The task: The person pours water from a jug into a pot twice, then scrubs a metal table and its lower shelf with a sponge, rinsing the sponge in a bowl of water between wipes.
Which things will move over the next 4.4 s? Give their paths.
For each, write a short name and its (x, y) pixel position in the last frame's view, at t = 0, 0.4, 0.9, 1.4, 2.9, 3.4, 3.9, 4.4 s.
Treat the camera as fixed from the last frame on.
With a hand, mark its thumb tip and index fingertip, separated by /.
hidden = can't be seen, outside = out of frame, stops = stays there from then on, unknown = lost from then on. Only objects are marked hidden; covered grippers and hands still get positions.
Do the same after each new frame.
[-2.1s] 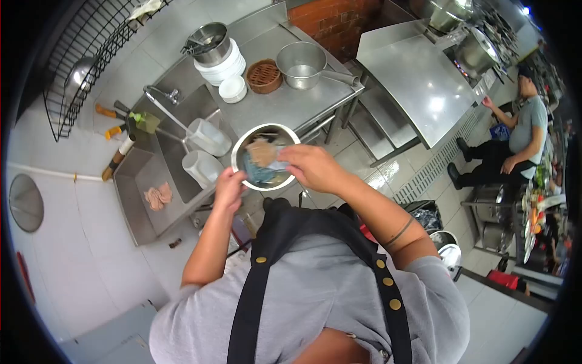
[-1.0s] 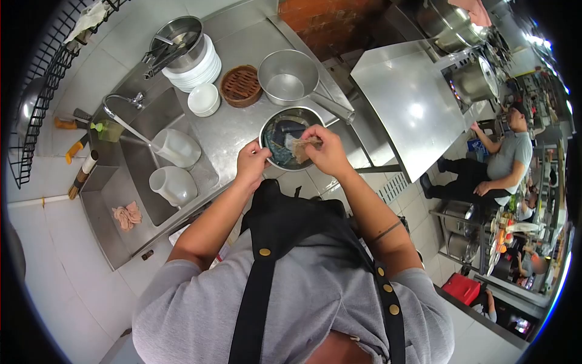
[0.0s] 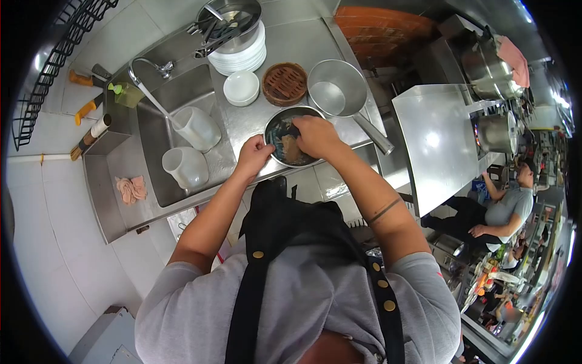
dark grey and yellow scouring sponge: (297, 138) (284, 135) (304, 135) (309, 118) (327, 133) (328, 140) (331, 142) (335, 147)
left hand: (274, 146)/(266, 150) (268, 144)/(261, 142) (298, 128)/(294, 120) (292, 113)/(292, 113) (311, 119)/(323, 122) (311, 119)/(319, 124) (312, 116)/(319, 122) (319, 136)/(324, 131)
right hand: (300, 139)/(298, 126) (292, 140)/(286, 130) (307, 138)/(300, 133) (317, 128)/(317, 124) (320, 142)/(330, 140) (350, 134)/(349, 127) (329, 142)/(336, 129) (350, 134)/(350, 125)

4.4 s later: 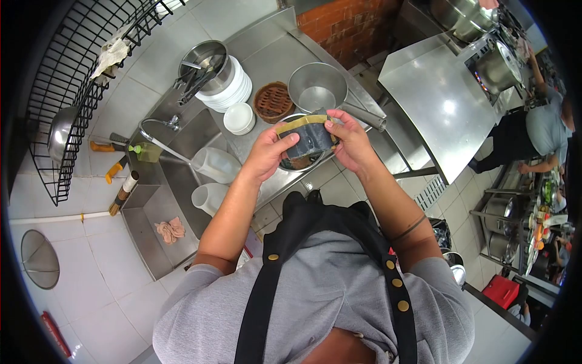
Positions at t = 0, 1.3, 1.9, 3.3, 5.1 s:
dark grey and yellow scouring sponge: (306, 136) (397, 127) (420, 127) (429, 114) (429, 114)
pale blue and brown sponge: (301, 161) (303, 139) (303, 131) (286, 145) (448, 102)
left hand: (296, 133)/(302, 127) (294, 139)/(291, 135) (302, 131)/(299, 123) (294, 148)/(286, 143) (239, 113)/(225, 103)
right hand: (327, 121)/(327, 114) (399, 123)/(404, 115) (426, 124)/(424, 115) (294, 137)/(287, 132) (442, 101)/(446, 94)

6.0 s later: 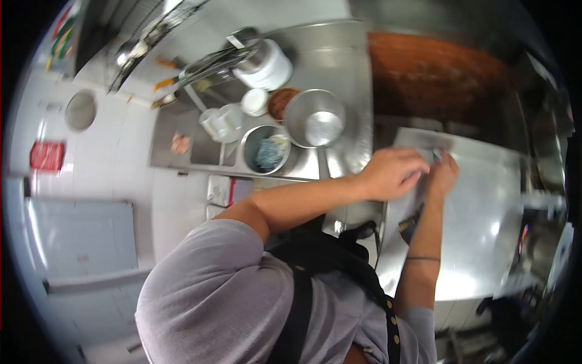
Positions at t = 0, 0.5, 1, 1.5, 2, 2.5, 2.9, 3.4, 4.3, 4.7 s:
pale blue and brown sponge: (436, 157) (441, 166) (432, 220) (416, 218) (405, 227) (428, 244) (453, 210) (428, 144) (496, 157) (512, 169)
left hand: (415, 170)/(423, 166) (181, 146)/(181, 142) (157, 134)/(148, 128) (157, 130)/(151, 126) (192, 149)/(192, 148) (180, 139)/(179, 136) (191, 123)/(192, 119) (439, 132)/(439, 127) (441, 143)/(443, 135) (427, 144)/(431, 134)
right hand: (440, 162)/(442, 152) (440, 169)/(447, 159) (435, 210)/(433, 210) (420, 210)/(416, 211) (413, 216)/(417, 219) (435, 237)/(442, 235) (457, 209)/(464, 208) (416, 134)/(444, 143) (494, 147)/(497, 161) (500, 162)/(512, 168)

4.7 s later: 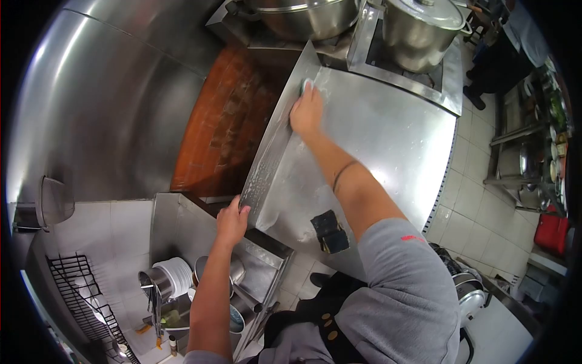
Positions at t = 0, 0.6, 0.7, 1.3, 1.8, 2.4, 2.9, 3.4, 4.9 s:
dark grey and yellow scouring sponge: (330, 232) (330, 232) (330, 232) (330, 232) (330, 232) (330, 232) (331, 272) (320, 332) (265, 339)
pale blue and brown sponge: (308, 88) (305, 117) (295, 156) (443, 125) (363, 138) (382, 178) (324, 152) (354, 157) (262, 251)
left hand: (247, 209)/(242, 198) (253, 231)/(247, 221) (252, 230)/(246, 220) (253, 229)/(246, 217) (240, 220)/(232, 208) (304, 239)/(299, 221) (331, 274)/(324, 270) (320, 328)/(317, 328) (266, 339)/(257, 336)
right hand: (296, 106)/(307, 88) (294, 141)/(302, 118) (287, 169)/(294, 142) (413, 130)/(441, 118) (345, 169)/(356, 141) (365, 202)/(379, 174) (322, 187)/(320, 155) (349, 201)/(343, 169) (270, 266)/(257, 260)

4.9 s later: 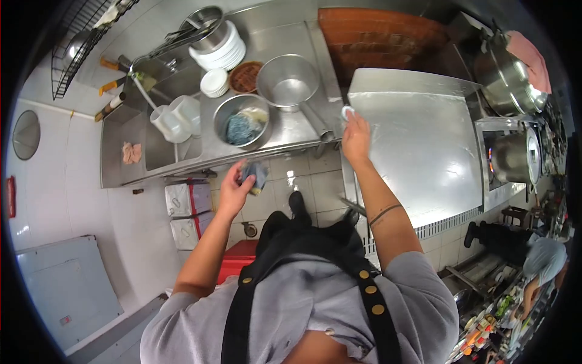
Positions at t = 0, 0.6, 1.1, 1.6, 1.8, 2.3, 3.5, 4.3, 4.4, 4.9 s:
dark grey and yellow scouring sponge: (253, 177) (393, 110) hidden hidden hidden (476, 84) (461, 88) (386, 79) (403, 81) (407, 132)
pale blue and brown sponge: (348, 114) (318, 121) stops
left hand: (254, 177)/(248, 165) (386, 102)/(385, 89) (404, 78)/(398, 68) (384, 79)/(400, 67) (381, 78)/(400, 67) (380, 78)/(399, 67) (389, 81)/(402, 66) (389, 51)/(387, 48) (374, 50)/(374, 44) (189, 93)/(191, 89)
right hand: (345, 128)/(345, 113) (403, 107)/(400, 101) (434, 73)/(446, 81) (426, 75)/(442, 85) unknown

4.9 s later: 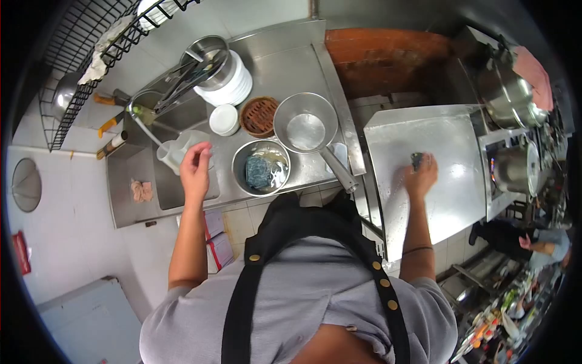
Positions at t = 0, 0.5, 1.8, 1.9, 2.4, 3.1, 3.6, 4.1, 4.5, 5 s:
left hand: (207, 149)/(208, 143) (268, 166)/(271, 150) (297, 135)/(303, 126) (296, 135)/(303, 126) (298, 137)/(304, 127) (297, 138)/(304, 127) (285, 139)/(285, 126) (223, 213)/(221, 205) (200, 228)/(199, 221) (228, 165)/(231, 157)
right hand: (411, 167)/(422, 153) (383, 132)/(384, 128) (388, 37)/(393, 38) (389, 32)/(394, 35) (389, 44)/(391, 42) (388, 36)/(391, 38) (363, 20)/(363, 17) (176, 168)/(171, 165) (248, 199)/(245, 195) (422, 168)/(432, 163)

